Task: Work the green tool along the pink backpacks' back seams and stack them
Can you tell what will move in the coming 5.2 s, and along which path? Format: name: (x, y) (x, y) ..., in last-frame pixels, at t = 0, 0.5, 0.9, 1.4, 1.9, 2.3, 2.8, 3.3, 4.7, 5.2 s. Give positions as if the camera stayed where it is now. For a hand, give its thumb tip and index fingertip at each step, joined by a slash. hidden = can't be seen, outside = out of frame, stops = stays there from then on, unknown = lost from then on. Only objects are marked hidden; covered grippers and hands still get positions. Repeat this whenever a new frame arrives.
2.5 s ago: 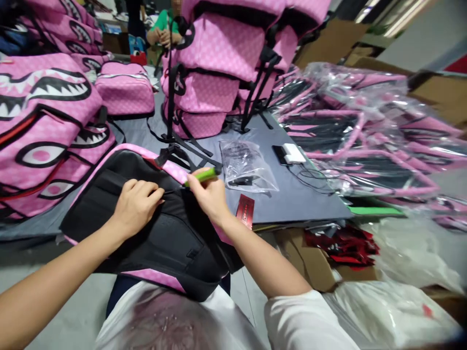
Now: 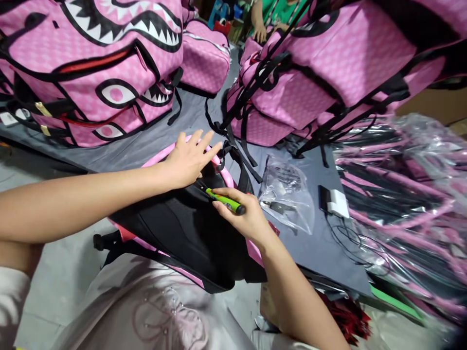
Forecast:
green pen-shaped tool: (227, 201) (220, 199) (215, 195) (211, 192) (209, 192) (210, 193) (207, 191) (210, 199) (196, 188) (197, 186)
pink shark backpack with black back: (186, 219) (187, 221) (187, 219) (187, 220) (184, 218) (184, 220) (183, 220) (189, 226) (198, 224) (198, 220)
left hand: (199, 174)/(220, 144) (196, 178)/(223, 147) (199, 171)/(217, 147) (196, 169)/(214, 144) (198, 169)/(213, 145) (197, 169)/(213, 145) (196, 169)/(212, 145) (178, 179)/(214, 137) (175, 165)/(186, 130) (175, 164)/(185, 130)
right hand: (213, 202)/(210, 194) (207, 202)/(203, 193) (207, 197)/(202, 188) (207, 194)/(195, 190) (207, 194)/(195, 189) (206, 194)/(197, 187) (202, 191)/(199, 186) (206, 198)/(202, 193) (188, 185)/(184, 177) (189, 187)/(181, 176)

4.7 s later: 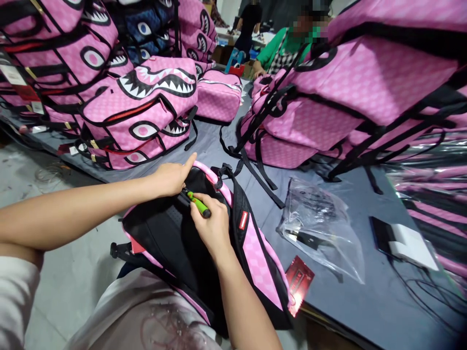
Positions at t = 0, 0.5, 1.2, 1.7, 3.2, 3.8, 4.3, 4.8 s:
green pen-shaped tool: (199, 205) (200, 203) (197, 202) (198, 201) (217, 207) (301, 228) (328, 250) (325, 240)
pink shark backpack with black back: (201, 243) (201, 239) (198, 240) (197, 239) (185, 232) (188, 232) (187, 233) (189, 228)
left hand: (183, 183)/(194, 154) (183, 183)/(194, 154) (184, 182)/(194, 155) (184, 182)/(193, 155) (188, 171)/(197, 148) (188, 174)/(189, 151) stops
right hand: (191, 202)/(188, 194) (192, 204)/(186, 194) (190, 200)/(188, 193) (193, 204)/(185, 192) (208, 196)/(209, 200) (287, 225)/(306, 226) (315, 245)/(316, 246) (311, 225)/(309, 228)

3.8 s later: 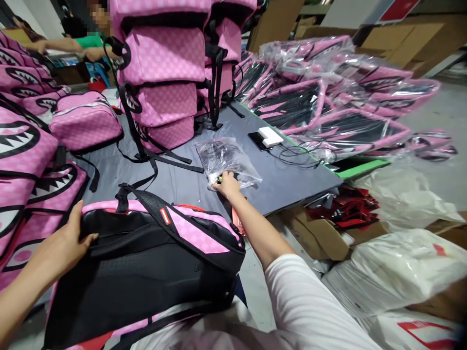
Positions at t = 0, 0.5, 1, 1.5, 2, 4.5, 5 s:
green pen-shaped tool: (220, 179) (240, 180) (234, 175) (245, 183) (165, 292) (200, 263) hidden
pink shark backpack with black back: (146, 267) (145, 270) (141, 266) (144, 266) (110, 320) (147, 100) outside
left hand: (95, 225)/(79, 203) (95, 226)/(79, 203) (92, 229)/(77, 205) (92, 228)/(76, 203) (141, 268)/(146, 271) unknown
right hand: (212, 185)/(222, 175) (233, 183)/(234, 183) (222, 173)/(224, 174) (237, 187)/(235, 184) (163, 258)/(135, 255) (163, 279)/(164, 243) unknown

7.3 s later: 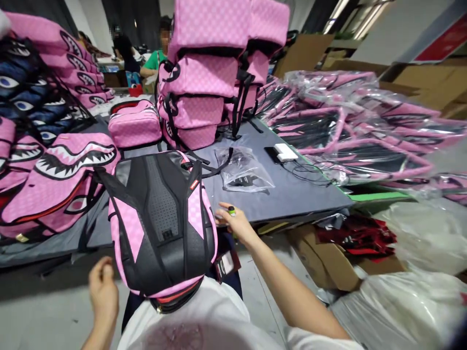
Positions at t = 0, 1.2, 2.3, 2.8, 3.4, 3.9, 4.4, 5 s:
green pen-shaped tool: (231, 211) (212, 213) (215, 192) (208, 193) (206, 191) (205, 189) (205, 189) (195, 195)
pink shark backpack with black back: (161, 224) (144, 202) (153, 217) (153, 217) (155, 217) (156, 217) (157, 218) (140, 217)
right hand: (219, 209)/(218, 202) (211, 215)/(204, 205) (202, 190)/(205, 187) (191, 192)/(197, 197) (190, 191)/(196, 196) (188, 191)/(195, 196) (188, 190)/(195, 195) (180, 195)/(184, 199)

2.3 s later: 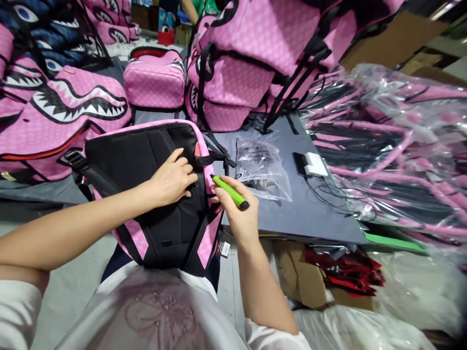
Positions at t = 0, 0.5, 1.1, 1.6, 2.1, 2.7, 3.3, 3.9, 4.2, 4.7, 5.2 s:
green pen-shaped tool: (230, 193) (219, 188) (218, 185) (217, 183) (217, 182) (203, 186) (206, 221) (182, 202) (196, 220) (209, 205) (196, 190)
pink shark backpack with black back: (150, 194) (150, 195) (152, 194) (153, 195) (154, 196) (135, 191) (151, 224) (170, 224) (182, 218) (182, 222) (178, 223)
left hand: (191, 188)/(189, 182) (190, 188)/(187, 189) (189, 186)/(186, 188) (189, 186)/(186, 187) (189, 186)/(186, 186) (181, 190)/(177, 188) (168, 209)/(166, 199) (163, 162)/(176, 135) (181, 171)/(192, 149) (177, 182)/(197, 147) (177, 178)/(184, 145)
right hand: (216, 186)/(218, 181) (200, 182)/(204, 188) (198, 180)/(203, 186) (197, 179)/(202, 185) (197, 178)/(202, 185) (186, 182)/(190, 186) (186, 224)/(180, 190) (166, 193)/(166, 176) (181, 208)/(177, 200) (197, 197)/(200, 186) (184, 190)/(187, 185)

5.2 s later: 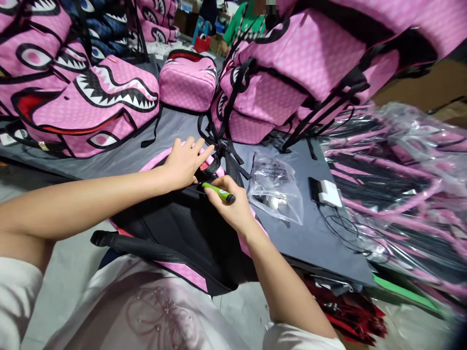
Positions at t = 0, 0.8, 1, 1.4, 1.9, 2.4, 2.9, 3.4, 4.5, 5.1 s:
green pen-shaped tool: (218, 193) (213, 194) (212, 194) (210, 194) (210, 194) (207, 191) (206, 197) (208, 199) (193, 182) (199, 186)
pink shark backpack with black back: (188, 222) (184, 217) (183, 217) (182, 217) (181, 217) (176, 208) (179, 209) (191, 214) (189, 219) (189, 218)
left hand: (198, 177)/(213, 147) (197, 173)/(211, 148) (196, 174)/(209, 148) (196, 173)/(210, 148) (195, 173)/(209, 148) (195, 171)/(210, 146) (170, 172)/(202, 141) (182, 168)/(204, 142) (176, 164)/(181, 140) (178, 165)/(181, 141)
right hand: (207, 190)/(209, 186) (204, 194)/(197, 190) (204, 195)/(198, 190) (205, 195)/(197, 190) (203, 195)/(200, 190) (201, 188)/(200, 187) (203, 194)/(202, 194) (206, 194)/(205, 194) (187, 181)/(186, 179) (188, 181)/(185, 177)

